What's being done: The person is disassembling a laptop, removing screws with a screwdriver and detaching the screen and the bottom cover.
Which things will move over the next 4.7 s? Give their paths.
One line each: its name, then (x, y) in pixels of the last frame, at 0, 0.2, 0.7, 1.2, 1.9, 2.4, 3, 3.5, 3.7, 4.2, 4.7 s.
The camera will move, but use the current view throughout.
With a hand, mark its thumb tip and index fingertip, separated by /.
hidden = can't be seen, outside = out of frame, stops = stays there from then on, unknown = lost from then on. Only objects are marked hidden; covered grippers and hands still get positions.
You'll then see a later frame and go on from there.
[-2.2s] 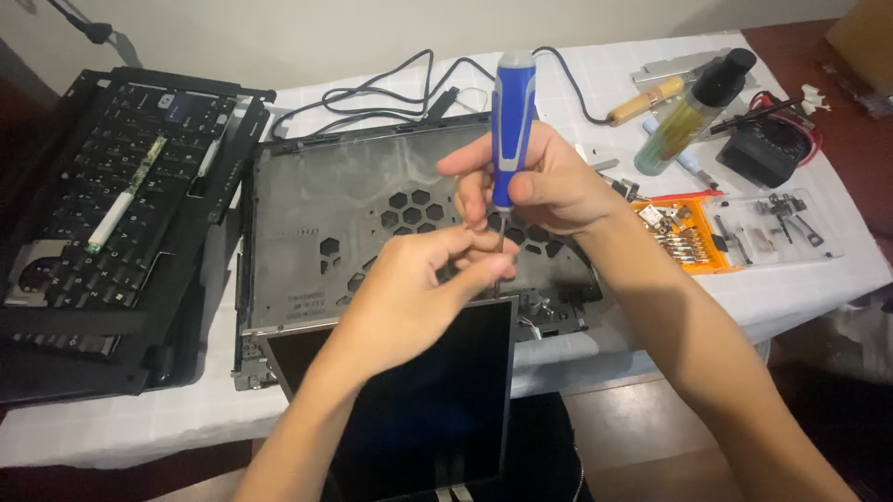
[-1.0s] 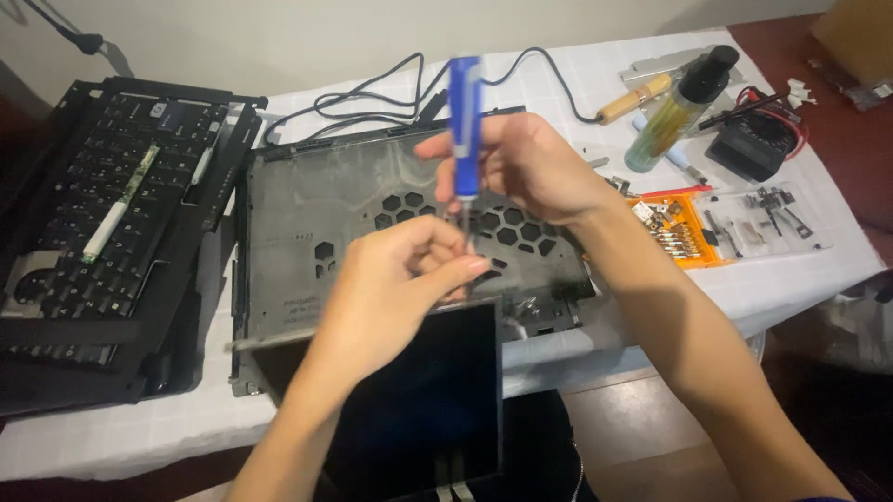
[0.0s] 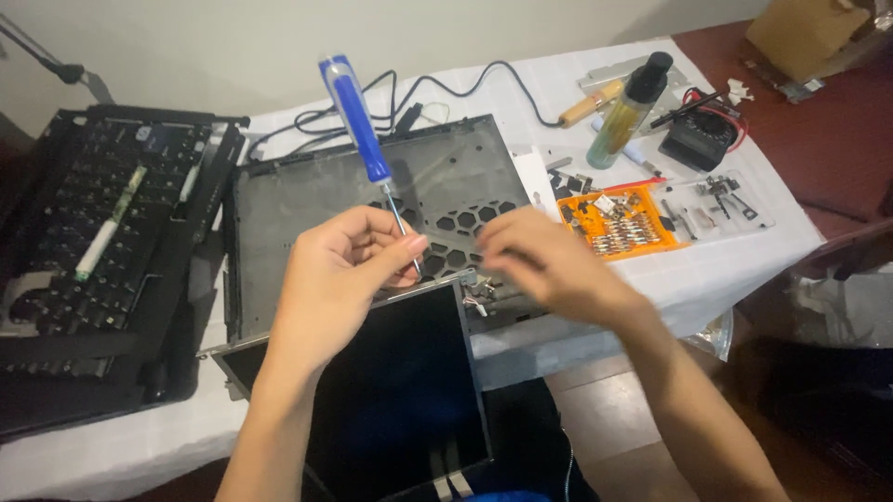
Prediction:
blue and grey screwdriver: (366, 145) (293, 126) (261, 158) (152, 194) (180, 185) (202, 187) (158, 214) (183, 199) (184, 196) (165, 203) (177, 209)
thin metal hinge rail: (342, 315) (374, 298) stops
left hand: (422, 243)/(415, 245) (361, 250)/(364, 241) (272, 262)/(295, 253) (231, 286)/(242, 268) (242, 286)/(248, 267) (263, 299)/(262, 279) (264, 309)/(249, 312) (247, 297)/(255, 306) (238, 298)/(257, 279) (263, 299)/(219, 305) (276, 302)/(234, 315)
right hand: (492, 265)/(485, 265) (572, 219)/(581, 241) (396, 235)/(386, 228) (158, 246)/(154, 221) (187, 240)/(179, 222) (184, 243)/(184, 248) (154, 254)/(129, 257) (182, 251)/(171, 244) (185, 248)/(169, 237) (172, 253)/(166, 272) (181, 254)/(169, 254)

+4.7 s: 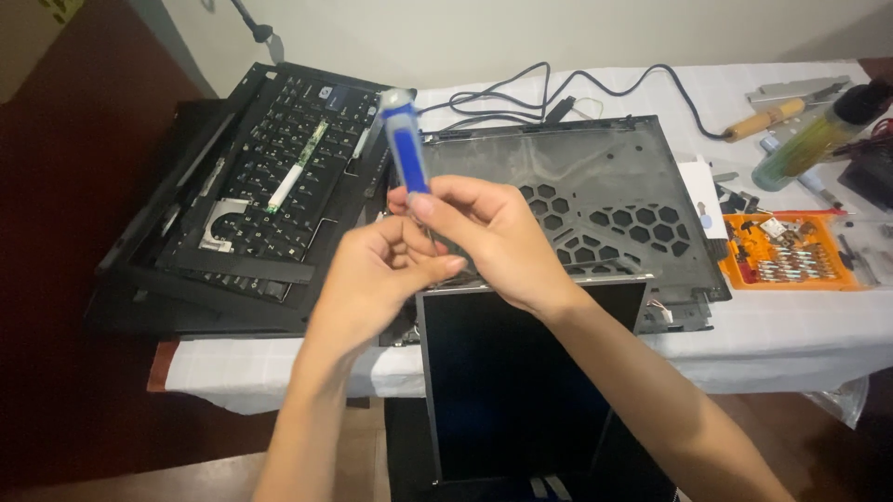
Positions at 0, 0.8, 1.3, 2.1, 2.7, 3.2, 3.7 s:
blue and grey screwdriver: (409, 162) (361, 160) (577, 245) (689, 280) (695, 315) (706, 322) (701, 316)
black LCD screen panel: (522, 381) (556, 371) (573, 377) (596, 397) (626, 399) (623, 393) (613, 385)
thin metal hinge rail: (533, 282) (533, 282) (533, 282) (533, 282) (421, 263) (343, 217) (275, 177)
left hand: (460, 265)/(426, 268) (407, 246)/(415, 217) (496, 292)/(514, 275) (451, 386)/(431, 347) (319, 296)/(303, 294) unknown
right hand: (417, 202)/(395, 201) (506, 266)/(564, 296) (547, 253)/(509, 261) (645, 284)/(639, 331) (685, 313)/(651, 334) (687, 324)/(655, 338) (676, 314)/(645, 329)

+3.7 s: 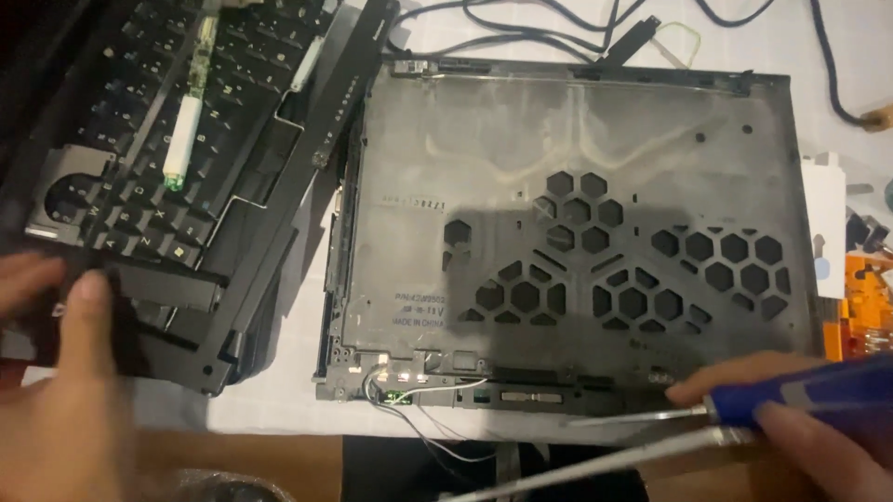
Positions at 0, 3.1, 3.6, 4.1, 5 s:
blue and grey screwdriver: (774, 400) outside hidden hidden outside
black LCD screen panel: (628, 460) outside (533, 485) stops
thin metal hinge rail: (139, 125) (129, 164) stops
grey laptop cover with hexagonal holes: (579, 223) (579, 223) (579, 223) (579, 223) (637, 203)
left hand: (87, 284)/(53, 260) (415, 435)/(428, 410) (336, 485)/(354, 440) (369, 315)/(351, 258) (399, 285)/(314, 181)
right hand: (739, 391)/(685, 389) (858, 449)/outside unknown

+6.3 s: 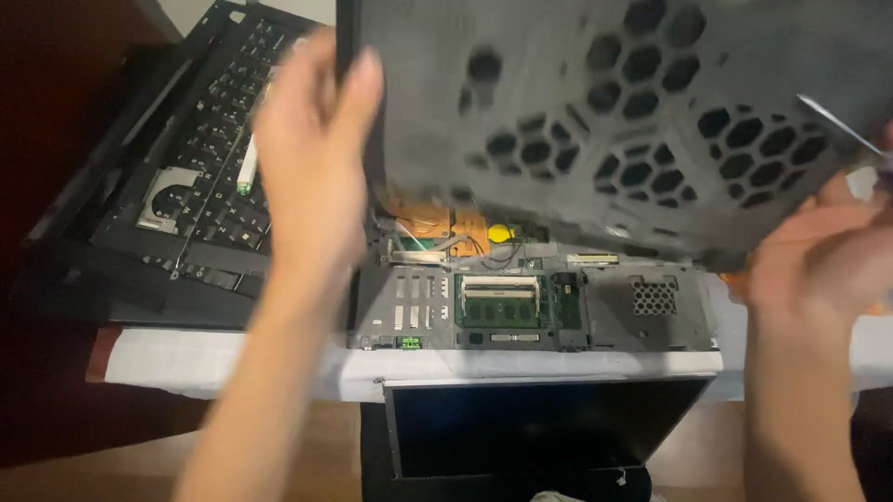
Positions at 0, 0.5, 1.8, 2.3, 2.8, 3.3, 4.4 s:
blue and grey screwdriver: (868, 146) (854, 182) (607, 407) (549, 408) (535, 450) (677, 429) (675, 146)
black LCD screen panel: (537, 425) (537, 425) (540, 435) (540, 433) (537, 459) (488, 399) (517, 412)
grey laptop cover with hexagonal holes: (628, 91) (569, 69) (537, 171) stops
left hand: (371, 64)/(368, 33) outside (396, 222)/(348, 187) (289, 252)/(308, 228) (292, 273)/(312, 254) (316, 278)/(316, 252) (623, 272)/(616, 274)
right hand: outside/(875, 120) outside/(817, 133) (588, 425)/(564, 382) (555, 422)/(546, 376) (520, 457)/(546, 450) (598, 412)/(620, 431) (673, 89)/(585, 164)

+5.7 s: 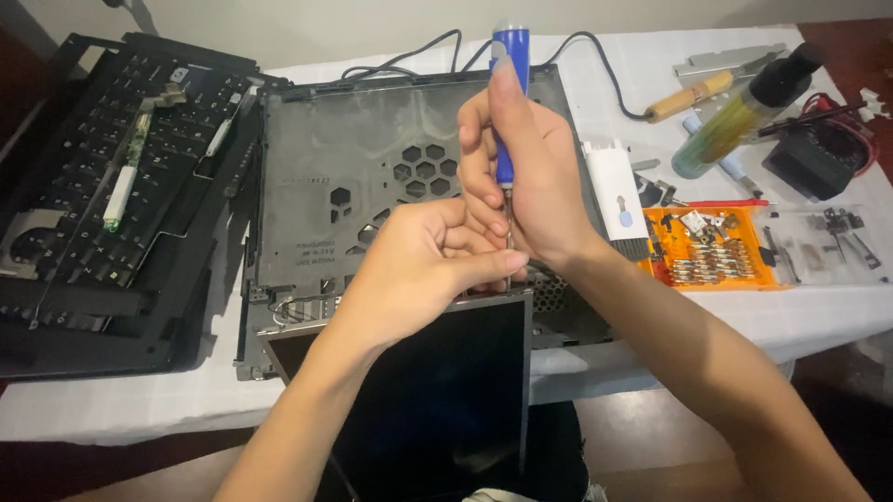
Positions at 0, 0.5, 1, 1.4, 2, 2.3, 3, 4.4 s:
blue and grey screwdriver: (508, 132) (510, 134) (509, 141) (530, 136) (515, 142) (516, 142) (508, 144) (505, 152)
black LCD screen panel: (426, 396) (429, 400) (428, 404) (427, 405) (424, 405) (425, 406) (424, 412) (434, 420)
left hand: (525, 260)/(510, 256) (521, 262)/(512, 252) (520, 263)/(510, 254) (525, 267)/(522, 260) (519, 263)/(513, 259) (519, 265)/(513, 261) (530, 275)/(507, 275) (538, 278)/(512, 274)
right hand: (506, 73)/(464, 147) (506, 71)/(466, 152) (507, 75)/(469, 151) (532, 73)/(489, 162) (522, 78)/(480, 160) (521, 81)/(482, 163) (495, 159)/(462, 131) (518, 186)/(467, 154)

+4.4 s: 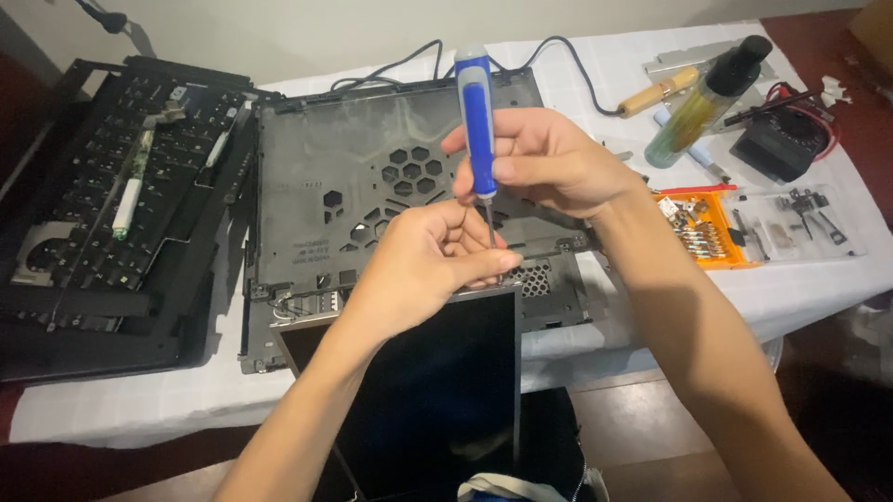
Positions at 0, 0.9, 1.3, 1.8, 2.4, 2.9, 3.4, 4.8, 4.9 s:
blue and grey screwdriver: (479, 145) (471, 147) (464, 150) (456, 141) (453, 140) (452, 134) (452, 128) (472, 141) (472, 140)
left hand: (516, 260)/(493, 258) (505, 244)/(501, 234) (505, 251)/(495, 244) (500, 235)/(491, 236) (499, 234)/(490, 236) (496, 228)/(487, 230) (492, 226)/(484, 225) (500, 240)/(496, 234) (499, 238)/(497, 233)
right hand: (492, 175)/(446, 149) (508, 301)/(499, 274) (495, 289)/(496, 282) (493, 280)/(492, 280) (493, 280)/(487, 280) (493, 280)/(492, 282) (489, 275)/(487, 282) (499, 205)/(487, 185) (494, 201)/(485, 182)

